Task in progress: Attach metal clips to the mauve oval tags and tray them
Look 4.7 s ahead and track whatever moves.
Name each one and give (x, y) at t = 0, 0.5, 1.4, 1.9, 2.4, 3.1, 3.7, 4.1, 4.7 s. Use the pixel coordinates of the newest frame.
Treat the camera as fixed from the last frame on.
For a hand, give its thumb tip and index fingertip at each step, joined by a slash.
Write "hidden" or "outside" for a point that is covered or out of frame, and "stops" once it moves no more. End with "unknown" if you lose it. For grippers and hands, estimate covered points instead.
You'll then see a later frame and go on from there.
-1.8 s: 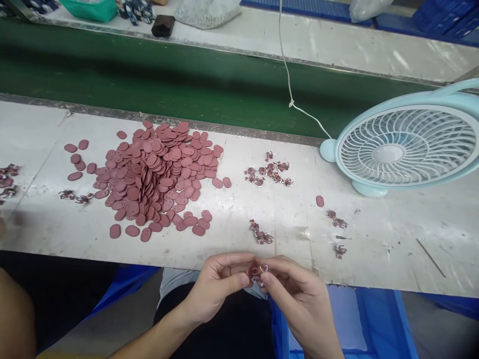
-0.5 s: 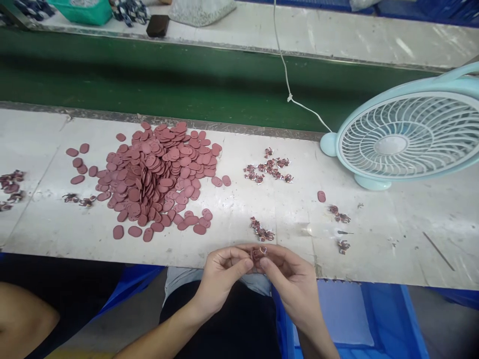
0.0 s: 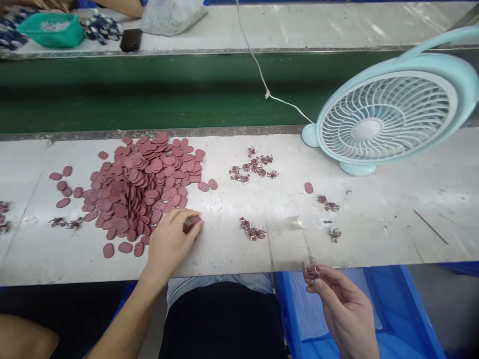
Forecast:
mauve oval tag with metal clip: (311, 272) (297, 282) (292, 278) (292, 276) (291, 275) (295, 278) (291, 279) (292, 278) hidden
mauve oval tag: (192, 221) (200, 226) (217, 237) (221, 236) (225, 236) (219, 238) (222, 242) (220, 241) (244, 261)
right hand: (316, 280)/(318, 270) (302, 281)/(302, 282) (290, 283)/(291, 284) (286, 282)/(286, 283) (285, 282)/(286, 284) (297, 282)/(298, 283) (286, 283)/(289, 278) (285, 280)/(288, 275) (338, 229)/(306, 225)

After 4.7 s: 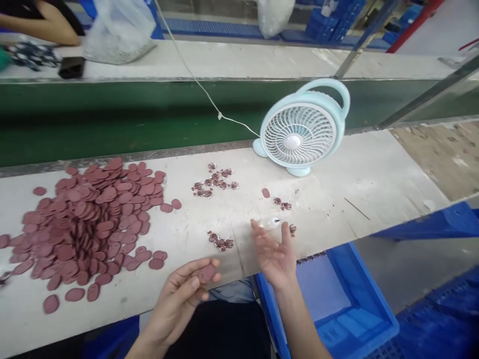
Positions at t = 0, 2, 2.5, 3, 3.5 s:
clear plastic glue bottle: (268, 224) (273, 283) (271, 225) stops
mauve oval tag: (207, 273) (209, 280) (192, 272) (189, 273) (205, 284)
small metal clip: (228, 243) (228, 243) (228, 243) (237, 248) (217, 279)
left hand: (203, 273)/(207, 260) (204, 284)/(212, 267) (186, 276)/(195, 262) (184, 275)/(192, 262) (202, 292)/(204, 277)
right hand: (287, 225)/(262, 227) (253, 282)/(241, 262) (274, 231)/(260, 223) (236, 252)/(229, 246) (211, 289)/(207, 282)

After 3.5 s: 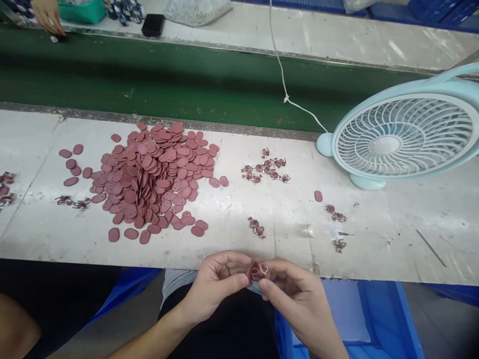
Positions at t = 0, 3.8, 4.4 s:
clear plastic glue bottle: (317, 232) (317, 232) (320, 251)
mauve oval tag: hidden (208, 243) (239, 259)
left hand: (250, 278)/(251, 263) (208, 251)/(206, 235) (234, 256)/(240, 248)
right hand: (260, 279)/(254, 269) (342, 294)/(330, 289) (344, 245)/(314, 240)

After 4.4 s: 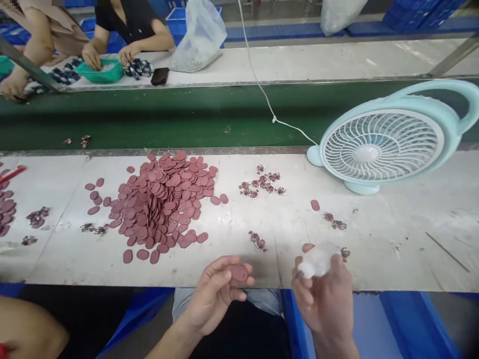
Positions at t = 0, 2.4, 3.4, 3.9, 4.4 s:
clear plastic glue bottle: (318, 261) hidden (314, 240) stops
mauve oval tag: (239, 272) (252, 281) (230, 268) (238, 275) (249, 283)
small metal clip: hidden (255, 245) (257, 255) (258, 267) (253, 280)
left hand: (234, 270)/(239, 262) (249, 282)/(258, 270) (229, 272)/(234, 259) (237, 280)/(240, 264) (247, 293)/(246, 281)

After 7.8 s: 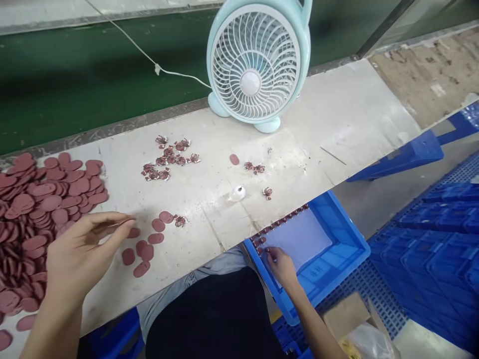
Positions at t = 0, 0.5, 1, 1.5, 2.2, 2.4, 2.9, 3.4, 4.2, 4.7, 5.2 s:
clear plastic glue bottle: (234, 195) (234, 195) (234, 195) (234, 202) (225, 257) (225, 257) (228, 257) (235, 249) (229, 193) stops
mauve oval tag: (127, 220) (106, 240) (133, 271) (159, 271) (161, 270) (161, 271) (163, 269) (163, 269) (137, 270) (147, 277) (155, 274)
small metal clip: (180, 221) (180, 221) (180, 221) (180, 221) (180, 221) (180, 221) (180, 221) (180, 221) (182, 220) (176, 262) (176, 260)
left hand: (135, 223)/(127, 217) (124, 237)/(110, 229) (130, 280)/(131, 251) (147, 276)/(163, 253) (149, 273)/(169, 255) (149, 273)/(170, 254) (150, 273)/(171, 255) (151, 271)/(171, 254) (132, 278)/(136, 261) (143, 288)/(147, 267) (158, 286)/(153, 287)
right hand: (266, 253)/(267, 250) (263, 251)/(265, 248) (276, 238)/(273, 240) (230, 192)/(212, 199) (182, 272)/(188, 247) (182, 272)/(186, 249) (187, 271)/(189, 249) (202, 253)/(200, 238) (171, 228)/(172, 222) (161, 280)/(160, 269) (155, 279)/(160, 272)

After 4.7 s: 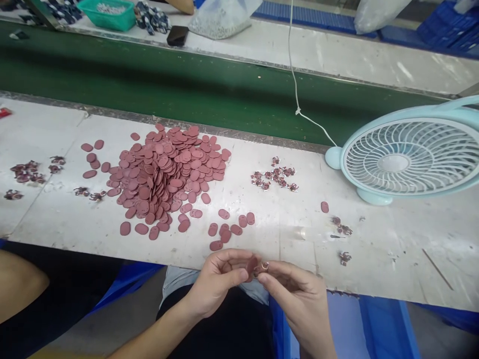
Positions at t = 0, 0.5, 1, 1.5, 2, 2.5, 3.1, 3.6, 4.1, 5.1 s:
clear plastic glue bottle: (314, 234) (314, 234) (314, 234) (314, 234) (314, 234) (314, 234) (314, 234) (314, 234) (314, 234) (320, 281)
mauve oval tag: (252, 265) (256, 267) (260, 267) (323, 291) (305, 302) (300, 301) hidden hidden hidden hidden
small metal clip: (263, 266) (262, 265) (265, 262) (333, 296) (308, 307) (302, 305) hidden hidden hidden hidden
mauve oval tag: hidden hidden hidden (252, 220) (253, 218) (263, 226) (234, 239) (206, 235) (227, 249) (263, 280)
bunch of metal clips: (284, 177) (284, 177) (284, 177) (284, 177) (284, 177) (284, 177) (284, 177) (284, 185) (279, 238) (279, 238)
left hand: (250, 273)/(251, 256) (255, 278)/(251, 277) (257, 276)/(256, 276) (254, 226)/(259, 218) (260, 224)/(260, 220) (264, 229)/(263, 225) (231, 241)/(235, 231) (202, 234)/(211, 226) (224, 246)/(230, 239) (265, 296)/(263, 272)
right hand: (261, 277)/(261, 266) (259, 272)/(260, 269) (262, 268)/(263, 267) (334, 298)/(332, 293) (305, 298)/(304, 299) (298, 293)/(300, 293) (278, 238)/(273, 232) (262, 197)/(276, 182) (319, 266)/(300, 253) (335, 280)/(304, 272)

